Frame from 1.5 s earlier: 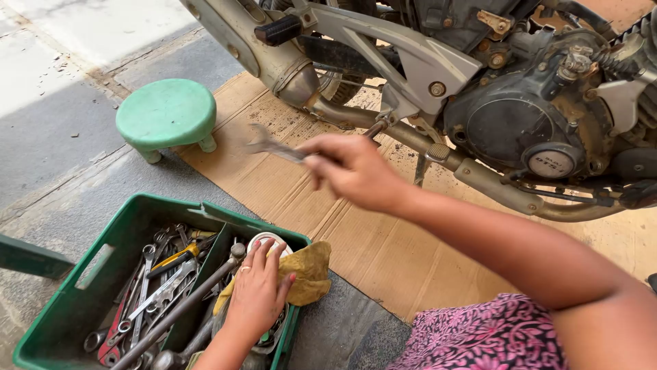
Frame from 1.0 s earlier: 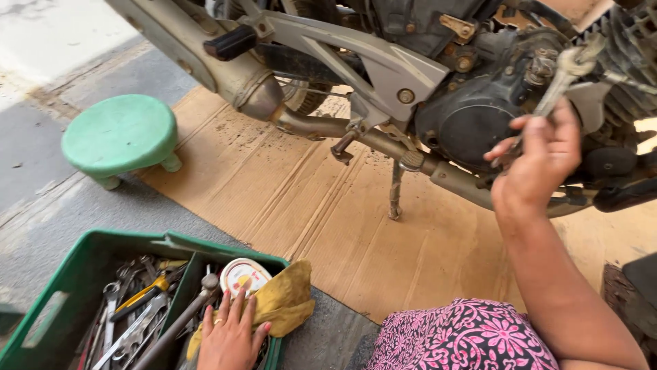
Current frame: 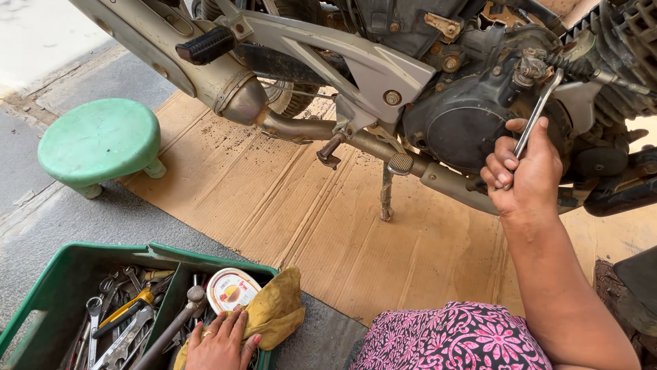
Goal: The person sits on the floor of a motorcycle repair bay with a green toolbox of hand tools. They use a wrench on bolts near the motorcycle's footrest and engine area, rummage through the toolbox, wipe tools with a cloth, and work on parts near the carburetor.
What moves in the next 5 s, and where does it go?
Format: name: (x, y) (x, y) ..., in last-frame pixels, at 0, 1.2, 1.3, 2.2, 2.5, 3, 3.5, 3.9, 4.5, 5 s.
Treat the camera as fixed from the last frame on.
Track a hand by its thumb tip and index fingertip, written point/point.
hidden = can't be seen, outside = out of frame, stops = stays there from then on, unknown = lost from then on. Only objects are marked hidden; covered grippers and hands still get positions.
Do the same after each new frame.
large open-end wrench: (532, 121) (538, 126) (541, 124) (444, 220) (394, 350) outside (585, 328) (528, 276) outside outside
yellow cloth rag: (273, 310) (273, 310) (273, 310) (263, 317) (220, 280) (208, 271) stops
left hand: (256, 339)/(241, 311) (259, 336)/(245, 307) (259, 335)/(246, 307) (227, 325)/(221, 301) (186, 303)/(168, 273) (244, 316)/(219, 294) (426, 292)/(402, 249) (468, 225)/(453, 202) (443, 252)/(440, 233) (441, 248)/(438, 228)
right hand: (548, 121)/(511, 127) (552, 124)/(520, 130) (554, 123)/(522, 129) (449, 217)/(430, 221) outside/(417, 357) outside (591, 331)/(569, 316) (538, 293)/(515, 281) outside outside

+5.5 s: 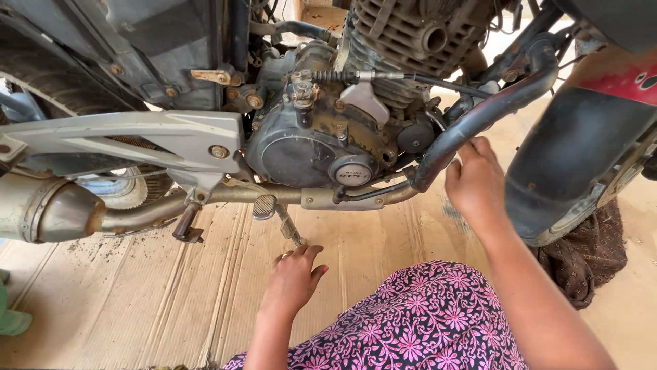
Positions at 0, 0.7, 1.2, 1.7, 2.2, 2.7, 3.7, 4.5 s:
large open-end wrench: (448, 128) (354, 263) outside outside outside outside outside outside
rusty footrest peg with end bracket: (187, 224) (187, 224) (187, 224) (187, 224) (187, 224) (174, 220) (177, 224) (177, 224)
left hand: (324, 267)/(318, 249) (313, 324)/(303, 292) outside outside outside outside outside outside
right hand: (458, 164)/(454, 146) (360, 282)/(356, 265) outside (246, 213)/(254, 200) (246, 200)/(254, 194) (182, 245)/(184, 237) (176, 253)/(178, 252) (198, 281)/(196, 274)

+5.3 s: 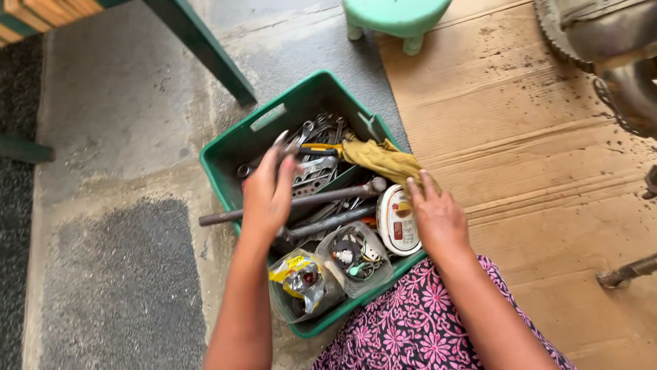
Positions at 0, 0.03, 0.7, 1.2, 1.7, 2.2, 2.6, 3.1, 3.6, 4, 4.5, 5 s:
yellow cloth rag: (385, 161) (385, 161) (393, 163) (397, 160) (397, 160) (396, 160) (395, 159) (399, 161) (400, 163) (402, 164) (408, 162) (412, 157)
left hand: (290, 159)/(292, 151) (294, 154)/(296, 147) (302, 171)/(306, 163) (301, 170)/(304, 164) (313, 175)/(305, 160) (314, 167)/(303, 154) (314, 162)/(297, 152) (305, 152)/(288, 154) (282, 146)/(282, 144) (293, 147)/(293, 145) (301, 162)/(299, 155) (303, 163)/(299, 153)
right hand: (433, 211)/(409, 178) (432, 210)/(411, 178) (435, 204)/(420, 181) (439, 200)/(423, 182) (441, 199)/(426, 182) (440, 199)/(427, 181) (441, 200)/(426, 182) (444, 200)/(430, 182) (441, 192)/(433, 184) (443, 192)/(436, 185) (450, 186)/(444, 180) (453, 179)/(455, 180)

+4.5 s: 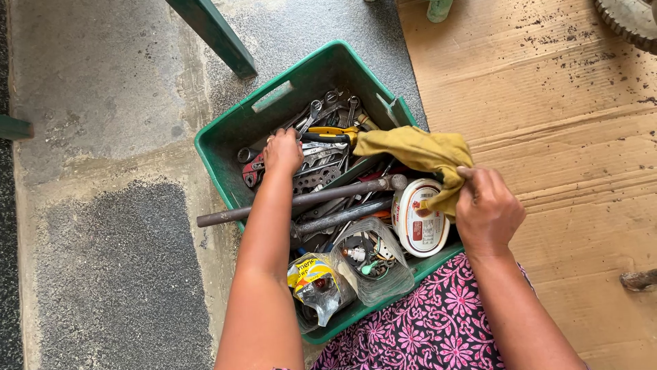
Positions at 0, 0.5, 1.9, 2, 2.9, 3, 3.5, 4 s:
yellow cloth rag: (423, 154) (428, 149) (431, 148) (433, 149) (437, 149) (437, 149) (435, 151) (443, 149)
left hand: (299, 145)/(296, 137) (301, 145)/(296, 134) (319, 151)/(313, 145) (325, 159)/(318, 153) (314, 160)/(316, 159) (317, 158)/(319, 158) (319, 161)/(319, 166) (315, 153)/(313, 157)
right hand: (467, 179)/(461, 173) (471, 172)/(474, 174) (475, 176)/(487, 187) (477, 177)/(489, 188) (482, 178)/(493, 188) (482, 178)/(494, 185) (478, 176)/(491, 184) (473, 181)/(485, 183)

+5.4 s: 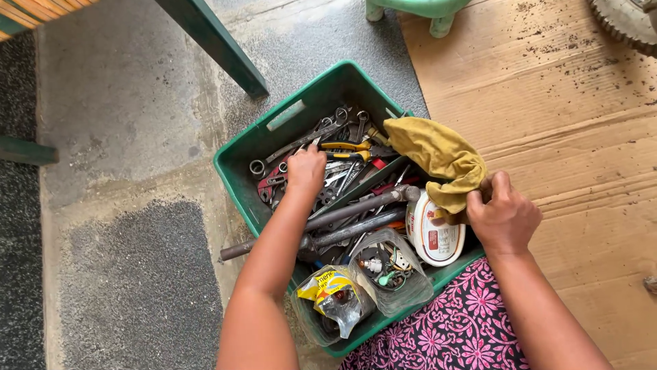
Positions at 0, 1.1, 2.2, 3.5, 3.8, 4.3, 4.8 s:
shiny open-end spanner: hidden hidden hidden (332, 170) (333, 168) (330, 149) (325, 148)
left hand: (314, 166)/(316, 164) (297, 164)/(287, 168) (289, 169)/(292, 165) (323, 180)/(311, 176) (314, 174)/(306, 175) (317, 159)/(304, 151) (345, 182)/(331, 172)

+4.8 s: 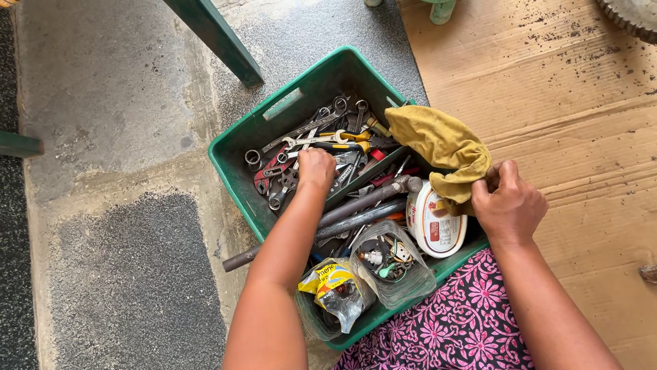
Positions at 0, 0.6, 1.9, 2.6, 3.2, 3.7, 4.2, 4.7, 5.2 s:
yellow cloth rag: (443, 147) (444, 144) (442, 152) (445, 219) (432, 220) (432, 211) (440, 217) (435, 230) (425, 232)
small steel spanner: hidden hidden (305, 150) (397, 217) outside outside (653, 345) (651, 345) (647, 342)
left hand: (337, 174)/(323, 163) (328, 169)/(324, 169) (319, 152)/(306, 153) (414, 218)/(395, 213) (434, 212)/(431, 169) (428, 179)/(416, 173) (429, 179)/(418, 172) (444, 186)/(423, 171) (634, 184)/(629, 159)
right hand: (481, 174)/(494, 177) (482, 170)/(494, 177) (473, 186)/(472, 170) (439, 230)/(451, 204) outside (656, 355)/(654, 352) (648, 352)/(646, 349) (647, 352)/(643, 348) (644, 349)/(643, 344)

